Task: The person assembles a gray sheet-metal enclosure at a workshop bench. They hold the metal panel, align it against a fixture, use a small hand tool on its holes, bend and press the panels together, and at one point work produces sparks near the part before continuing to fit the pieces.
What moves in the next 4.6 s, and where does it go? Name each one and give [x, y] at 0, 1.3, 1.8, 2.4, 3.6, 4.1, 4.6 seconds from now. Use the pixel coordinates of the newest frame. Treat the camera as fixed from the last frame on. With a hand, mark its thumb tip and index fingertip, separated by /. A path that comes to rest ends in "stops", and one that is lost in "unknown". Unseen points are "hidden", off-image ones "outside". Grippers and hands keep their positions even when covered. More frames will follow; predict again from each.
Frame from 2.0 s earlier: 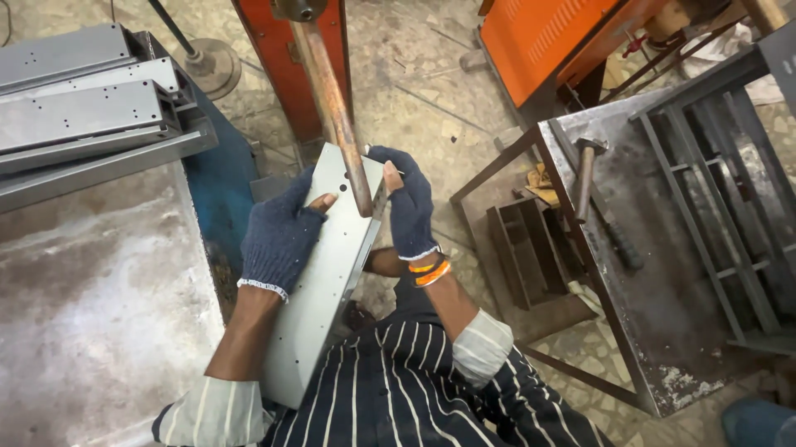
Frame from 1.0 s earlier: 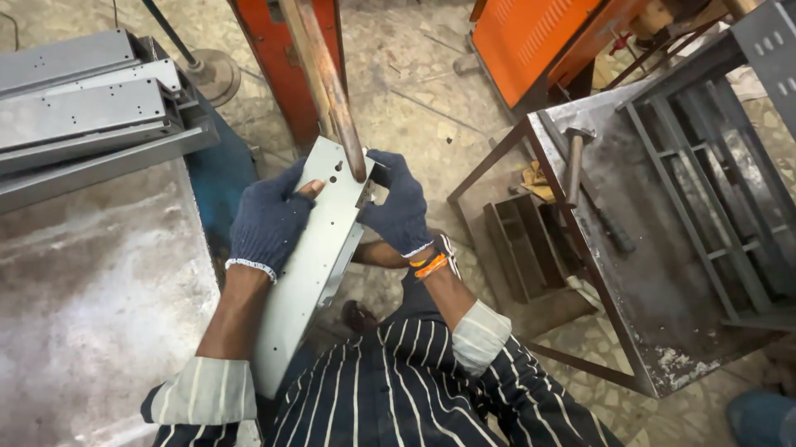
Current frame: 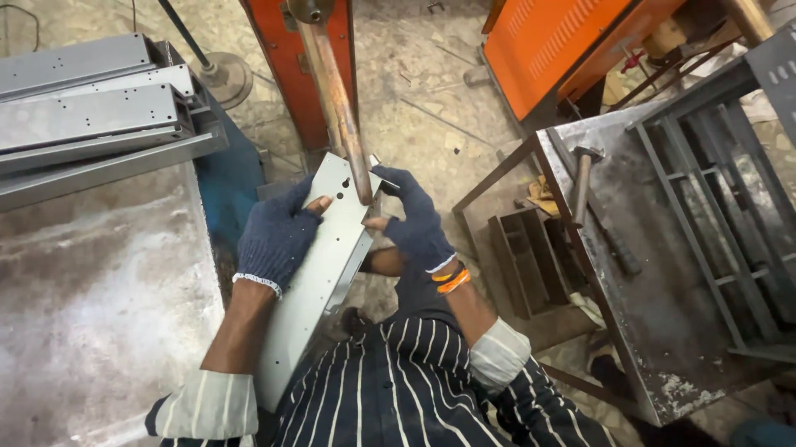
left hand: [327, 198]/[315, 177] [327, 201]/[320, 183] [327, 199]/[319, 179] [327, 202]/[321, 184] [334, 196]/[323, 185] [339, 200]/[328, 186] [341, 201]/[330, 188]
right hand: [368, 219]/[379, 170] [383, 192]/[380, 180] [383, 195]/[380, 183] [383, 196]/[378, 185] [385, 191]/[379, 178] [391, 194]/[384, 177] [389, 187]/[386, 172]

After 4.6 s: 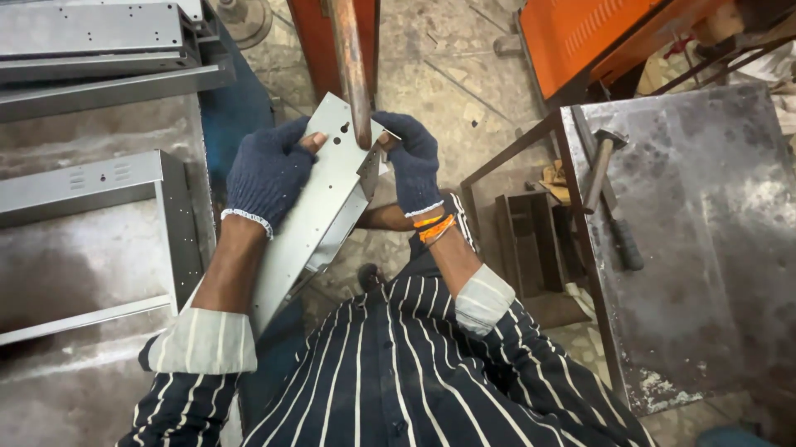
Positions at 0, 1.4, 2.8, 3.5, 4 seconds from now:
gray sheet-metal enclosure frame: [308, 214] [306, 220] [264, 198] [281, 201] [293, 260]
left hand: [320, 136]/[314, 123] [320, 143]/[310, 126] [319, 121]/[297, 134] [302, 102]/[289, 137] [304, 167]/[289, 204]
right hand: [381, 136]/[380, 119] [346, 185]/[382, 134] [358, 209]/[378, 150] [402, 202]/[387, 144] [401, 209]/[399, 196]

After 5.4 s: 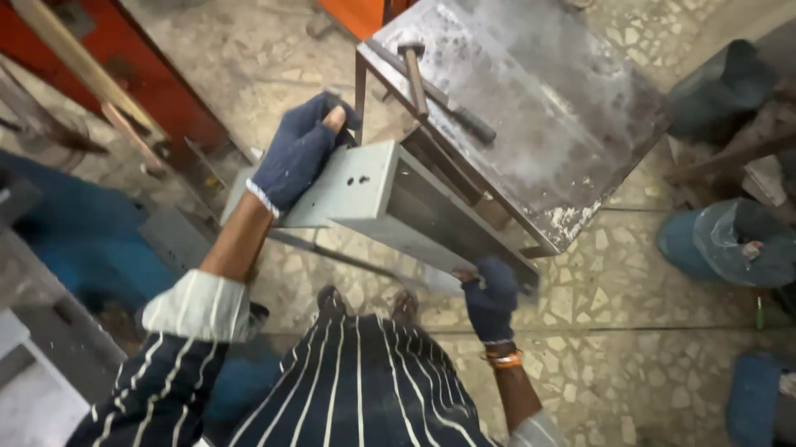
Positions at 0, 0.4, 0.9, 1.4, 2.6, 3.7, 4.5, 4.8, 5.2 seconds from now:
gray sheet-metal enclosure frame: [392, 223] [449, 152] [578, 55] [618, 14] outside outside stops
gray sheet-metal enclosure frame: [44, 360] [44, 360] [44, 360] [44, 360] [44, 360] [44, 360] [44, 360] [44, 360] outside
small metal bracket: hidden [302, 62] [370, 97] hidden [427, 135] [329, 140] hidden hidden hidden
left hand: [343, 117]/[352, 133] [321, 63]/[334, 62] [377, 86]/[385, 94] [419, 90]/[440, 113] [424, 119]/[437, 133] [301, 125]/[344, 128] [213, 186]/[243, 202] [80, 298]/[97, 316] [87, 320]/[89, 340]
right hand: [459, 274]/[476, 271] [507, 204]/[516, 198] [589, 37]/[615, 55] outside outside [343, 104]/[339, 96] [268, 137]/[264, 132] [257, 182]/[252, 180] [274, 189]/[272, 189]

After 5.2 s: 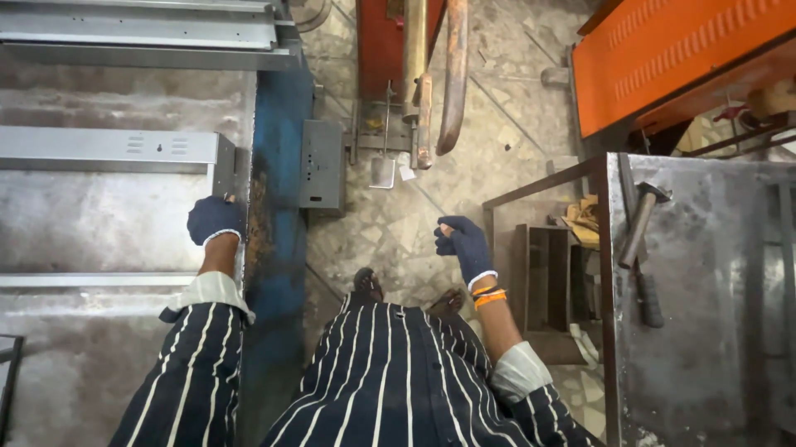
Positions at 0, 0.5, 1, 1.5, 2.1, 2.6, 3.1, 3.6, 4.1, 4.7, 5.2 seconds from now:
gray sheet-metal enclosure frame: [99, 209] [188, 221] [378, 249] [556, 298] [526, 299] [496, 252] [468, 254] [486, 249] [486, 248] [479, 248] [471, 252]
small metal bracket: hidden hidden hidden [511, 251] [449, 298] [451, 272] [398, 172] [400, 166] stops
left hand: [234, 196]/[222, 209] [347, 211]/[342, 215] [546, 255]/[529, 255] [523, 249]/[515, 279] [460, 297]/[468, 316] [459, 272]/[468, 297] [386, 184]/[393, 171] [396, 151]/[401, 131] [415, 162]/[405, 134] [421, 164]/[410, 131] [403, 148]/[393, 106]
right hand: [444, 226]/[441, 222] [453, 249]/[449, 245] [530, 243]/[511, 236] [541, 250]/[517, 225] [487, 231]/[461, 218] [476, 192]/[505, 145] [442, 246]/[469, 156] [445, 249]/[464, 157] stops

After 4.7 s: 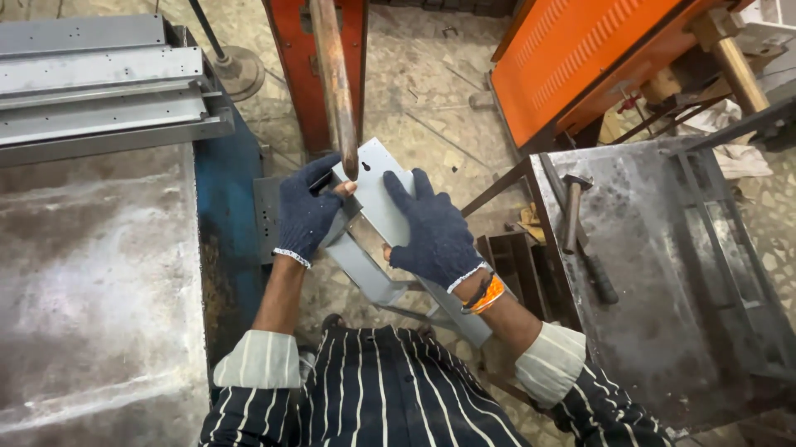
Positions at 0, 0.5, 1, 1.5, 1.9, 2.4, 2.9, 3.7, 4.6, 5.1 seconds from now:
small metal bracket: [340, 184] [335, 186] [334, 192] [337, 190] [335, 192] [330, 196] [336, 204] stops
left hand: [354, 186]/[339, 159] [335, 175]/[319, 139] [333, 180]/[336, 163] [338, 177]/[338, 161] [334, 179]/[332, 163] [329, 181]/[324, 167] [331, 183]/[325, 170] [337, 185]/[340, 165] stops
right hand: [389, 255]/[387, 174] [390, 258]/[385, 176] [393, 258]/[385, 173] [390, 254]/[384, 172] [387, 254]/[383, 176] [385, 253]/[385, 183] [390, 263]/[388, 191] stops

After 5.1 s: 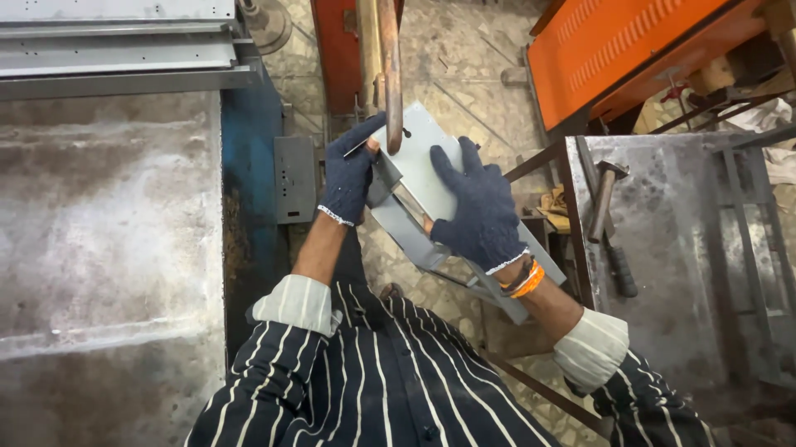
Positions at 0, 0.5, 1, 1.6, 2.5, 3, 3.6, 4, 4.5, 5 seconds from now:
gray sheet-metal enclosure frame: [454, 214] [457, 214] [458, 211] [459, 213] [452, 203] [456, 204] [482, 163] [485, 162] [487, 162] [465, 195]
small metal bracket: [377, 161] [378, 165] [383, 163] [382, 160] [379, 145] [378, 145] [396, 157] [397, 159] [398, 161] [392, 151]
left hand: [381, 138]/[382, 118] [387, 140]/[380, 118] [389, 183]/[376, 128] [401, 179]/[378, 132] [396, 166]/[373, 118] [393, 164]/[370, 119] [421, 163]/[374, 129] [423, 165]/[369, 120] [423, 171]/[362, 119] [411, 171]/[378, 135]
right hand: [428, 226]/[433, 149] [428, 228]/[435, 150] [432, 225]/[436, 147] [429, 227]/[437, 147] [424, 210]/[435, 132] [425, 210]/[435, 135] [466, 197]/[436, 118] [465, 190]/[436, 119] [464, 194]/[440, 123] [445, 213]/[442, 138]

